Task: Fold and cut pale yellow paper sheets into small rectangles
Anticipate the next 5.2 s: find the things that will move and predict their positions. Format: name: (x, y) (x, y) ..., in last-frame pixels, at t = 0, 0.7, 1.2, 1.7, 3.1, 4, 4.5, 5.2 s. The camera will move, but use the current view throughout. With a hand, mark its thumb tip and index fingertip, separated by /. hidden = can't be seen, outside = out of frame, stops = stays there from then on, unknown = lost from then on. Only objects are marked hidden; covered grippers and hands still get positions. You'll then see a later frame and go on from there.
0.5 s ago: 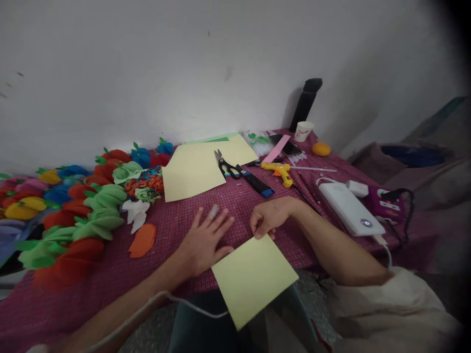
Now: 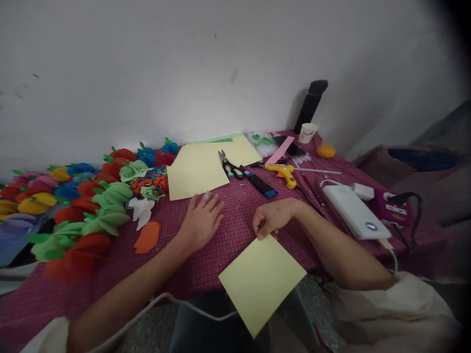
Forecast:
left hand: (224, 217)/(227, 206) (229, 268)/(236, 234) (208, 222)/(227, 209) (191, 215)/(192, 216) (173, 225)/(186, 210) (223, 262)/(228, 230) (211, 239)/(208, 221) (196, 216)/(199, 213)

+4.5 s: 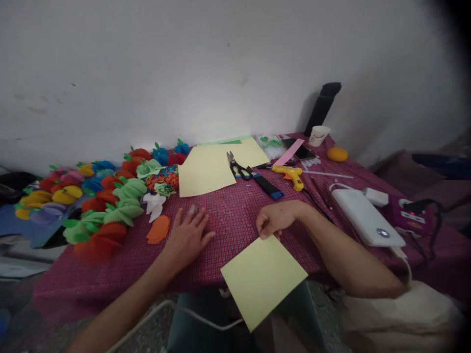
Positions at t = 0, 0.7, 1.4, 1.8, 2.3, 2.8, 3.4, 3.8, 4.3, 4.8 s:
folded pale yellow paper: (263, 278) (264, 278) (245, 255) (228, 237) (223, 244) (233, 248) (231, 249) (233, 238) stops
left hand: (217, 235)/(215, 218) (204, 212)/(206, 210) (192, 216)/(192, 214) (224, 226)/(228, 210) (232, 218)/(233, 222) (216, 225)/(220, 230) (212, 226)/(210, 231) (200, 204)/(204, 203) (228, 231)/(232, 215) (244, 249)/(243, 222)
right hand: (266, 244)/(265, 244) (265, 241)/(267, 243) (255, 226)/(258, 230) (240, 216)/(242, 220) (235, 220)/(237, 224) (237, 224)/(239, 226) (241, 225)/(248, 230) (246, 221)/(253, 226) (251, 220)/(256, 222) (261, 245)/(247, 230)

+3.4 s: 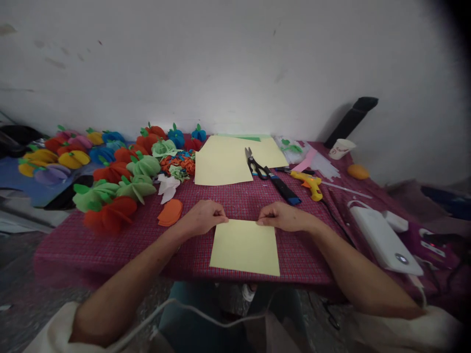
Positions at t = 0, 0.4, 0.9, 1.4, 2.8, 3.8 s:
folded pale yellow paper: (245, 246) (247, 235) (249, 238) (247, 237) (249, 216) (247, 215)
left hand: (228, 219)/(225, 224) (220, 195)/(222, 194) (244, 227)/(249, 211) (259, 248)/(259, 221) (228, 196)/(235, 198) (229, 200)/(222, 194)
right hand: (260, 224)/(264, 230) (264, 221)/(268, 227) (269, 220)/(272, 223) (276, 247)/(262, 229) (260, 196)/(262, 202) (259, 197)/(262, 203)

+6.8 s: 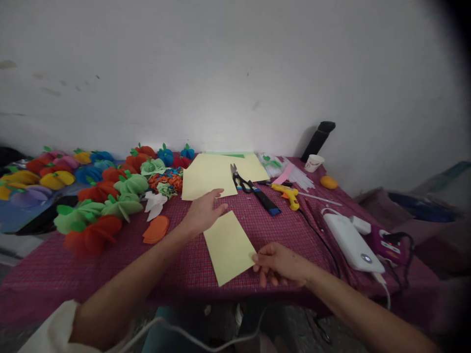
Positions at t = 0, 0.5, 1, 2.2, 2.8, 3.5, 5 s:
folded pale yellow paper: (230, 246) (230, 243) (231, 245) (232, 247) (229, 231) (230, 237) (230, 237)
blue and black utility knife: (264, 200) (264, 200) (273, 208) (293, 293) (280, 264) (264, 298) (265, 294)
left hand: (226, 205)/(225, 192) (264, 277)/(263, 243) (248, 276)/(254, 246) (219, 289)/(239, 258) (220, 252)/(228, 251) (216, 264)/(230, 248) (219, 268)/(230, 248)
right hand: (252, 256)/(255, 272) (273, 206)/(274, 198) (282, 216)/(273, 206) (313, 316)/(293, 274) (288, 279)/(277, 254) (282, 316)/(256, 283) (280, 309)/(258, 276)

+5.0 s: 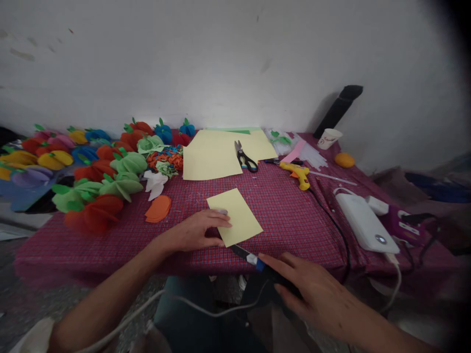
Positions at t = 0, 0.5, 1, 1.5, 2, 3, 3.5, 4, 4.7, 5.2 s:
blue and black utility knife: (269, 272) (270, 272) (277, 276) (278, 252) (281, 249) (280, 240) (276, 234) (273, 229) (275, 228) (271, 221)
left hand: (223, 247)/(234, 228) (225, 244)/(232, 233) (227, 231)/(231, 226) (223, 233)/(233, 226) (254, 241)/(255, 214) (254, 242)/(256, 210) unknown
right hand: (286, 286)/(263, 256) (285, 287)/(263, 256) (297, 292)/(271, 261) (291, 264)/(273, 241) (293, 261)/(276, 238) (292, 250)/(277, 230) (287, 243)/(271, 225) (285, 238)/(269, 220) (287, 236)/(272, 218) (281, 229)/(268, 212)

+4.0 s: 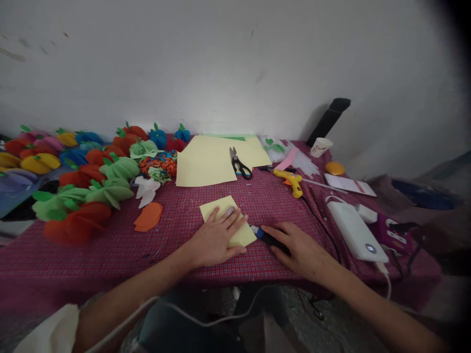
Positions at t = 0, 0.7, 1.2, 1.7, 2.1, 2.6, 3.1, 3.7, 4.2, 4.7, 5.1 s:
blue and black utility knife: (266, 238) (268, 237) (264, 230) (258, 226) (260, 224) (257, 222) (257, 218) (252, 214) (250, 211) (249, 209) (251, 208)
right hand: (278, 247)/(263, 229) (280, 245)/(265, 227) (274, 238)/(261, 221) (266, 234)/(255, 218) (270, 232)/(258, 216) (266, 230)/(255, 213) (266, 227)/(256, 211) (260, 221)/(250, 206) (256, 218)/(247, 204) (256, 216)/(247, 202) (257, 214)/(250, 200)

